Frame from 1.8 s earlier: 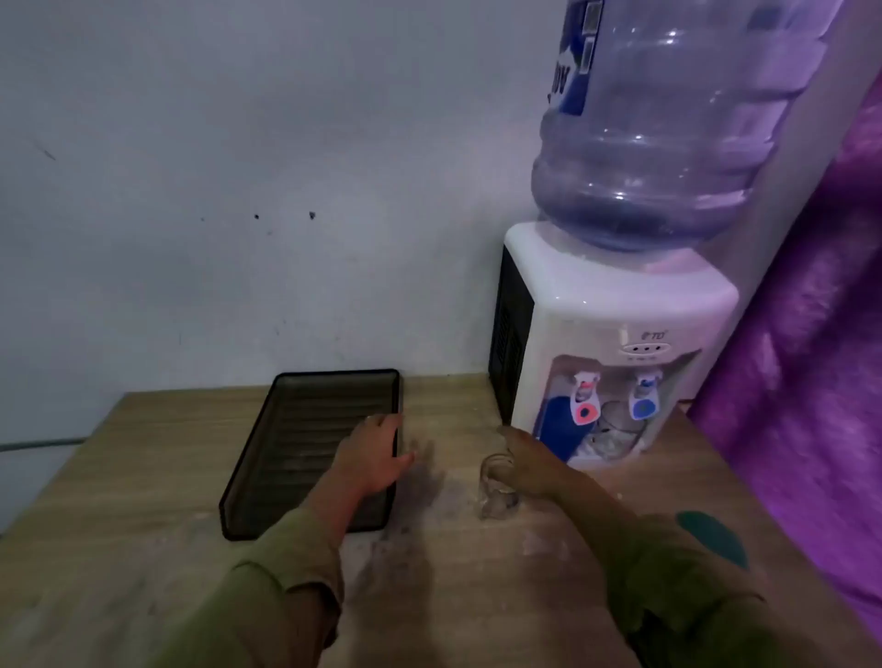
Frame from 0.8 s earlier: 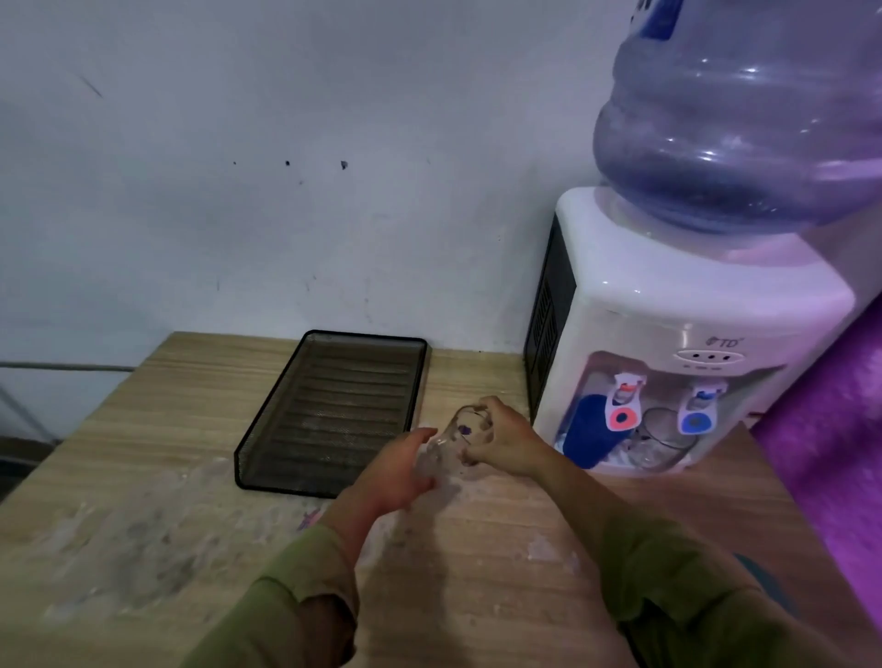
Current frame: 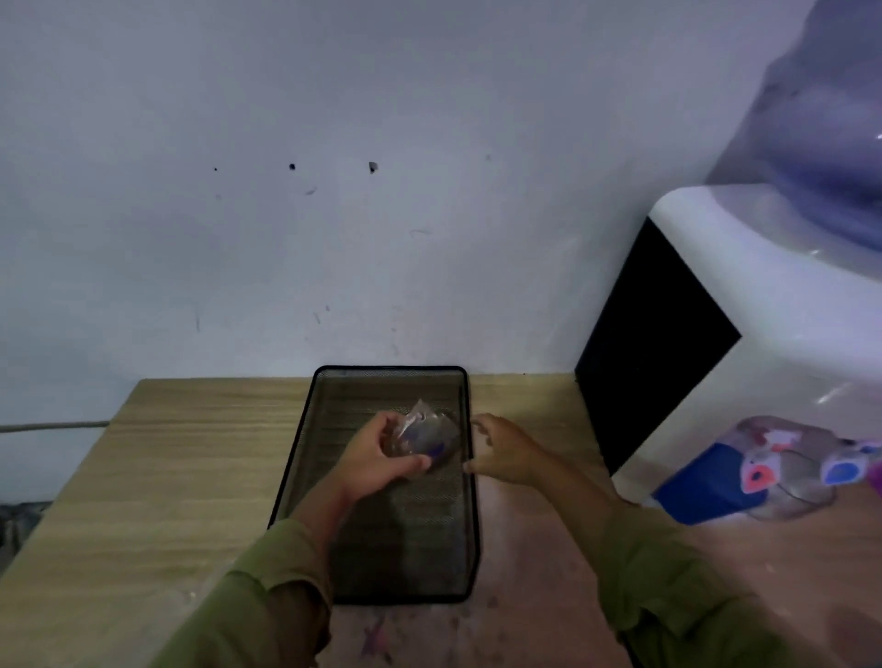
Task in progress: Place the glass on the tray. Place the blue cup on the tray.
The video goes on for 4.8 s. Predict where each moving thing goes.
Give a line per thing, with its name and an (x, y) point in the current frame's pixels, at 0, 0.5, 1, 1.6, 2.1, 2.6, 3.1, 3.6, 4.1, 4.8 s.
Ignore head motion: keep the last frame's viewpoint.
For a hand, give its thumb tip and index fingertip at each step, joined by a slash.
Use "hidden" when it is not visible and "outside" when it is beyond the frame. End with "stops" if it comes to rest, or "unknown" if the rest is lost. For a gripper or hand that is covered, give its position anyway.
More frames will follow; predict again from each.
small clear glass mug: (423, 432) (424, 389) (435, 389) (425, 388) stops
blue plastic cup: (706, 486) (706, 486) (706, 486) (706, 486) (706, 486) (708, 485) (703, 521) (501, 492) (337, 423) (339, 406)
left hand: (426, 470)/(413, 433) (424, 407)/(408, 367) (436, 407)/(426, 361) (462, 415)/(445, 385) (655, 550)/(630, 501) (737, 532)/(690, 467) (728, 563)/(680, 507) (512, 526)/(474, 484) (341, 431)/(303, 394) (343, 408)/(321, 369)
right hand: (459, 470)/(465, 419) (446, 473)/(459, 414) (452, 475)/(464, 416) (512, 509)/(519, 475) (702, 607)/(722, 559) (712, 614)/(728, 564) (721, 620)/(737, 571) (578, 571)/(596, 526) (435, 525)/(456, 468) (436, 526)/(455, 470)

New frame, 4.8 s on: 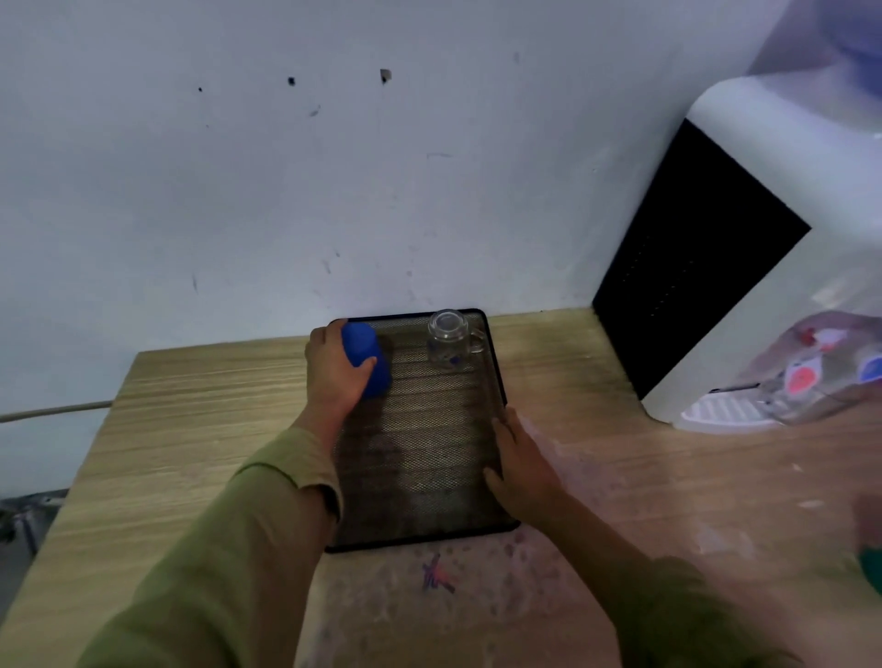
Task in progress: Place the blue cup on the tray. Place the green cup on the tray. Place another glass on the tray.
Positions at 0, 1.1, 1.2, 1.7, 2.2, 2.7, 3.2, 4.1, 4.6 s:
green plastic cup: (871, 567) (871, 567) (871, 567) outside (754, 473) (489, 415) (381, 427) stops
left hand: (372, 360)/(342, 321) (684, 583)/(632, 508) (684, 583)/(633, 509) (683, 586)/(634, 509) (646, 572)/(621, 520) (373, 489)/(336, 449) (316, 476)/(315, 457) (437, 516)/(416, 490) (666, 509)/(634, 469)
right hand: (485, 465)/(495, 410) (863, 611)/outside outside outside (752, 531)/(797, 503) (508, 458)/(528, 401) (373, 441)/(374, 376) (546, 459)/(553, 420) (780, 453)/(802, 442)

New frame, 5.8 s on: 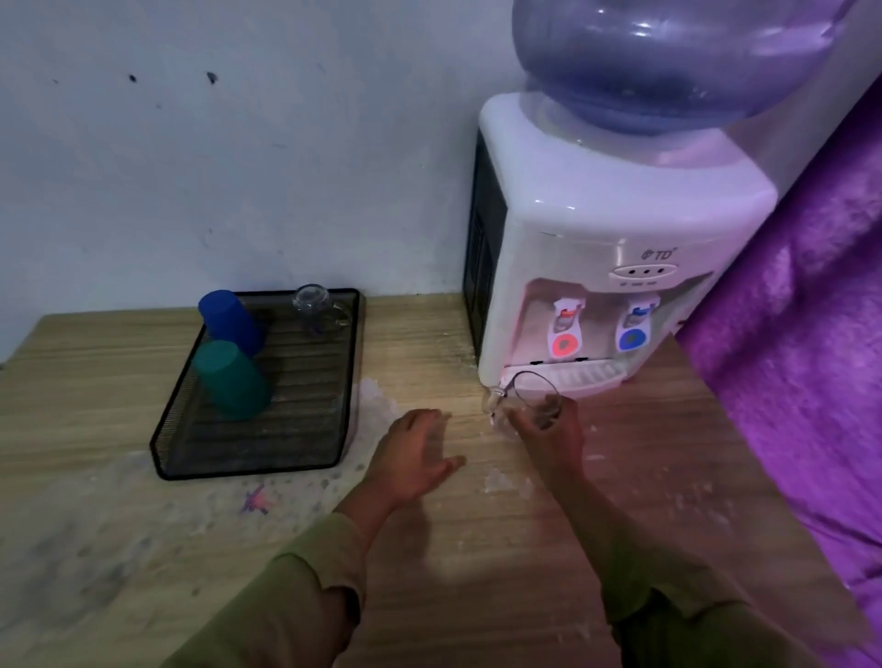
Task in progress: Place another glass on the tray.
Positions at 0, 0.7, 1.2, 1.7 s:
wide clear glass mug: (526, 402) (351, 381) (304, 348) (303, 354)
left hand: (465, 459)/(441, 410) (350, 416)/(337, 357) (299, 373)/(285, 339) (306, 373)/(293, 339)
right hand: (504, 409)/(540, 405) (348, 382)/(366, 378) (392, 471)/(410, 416) (392, 469)/(411, 414)

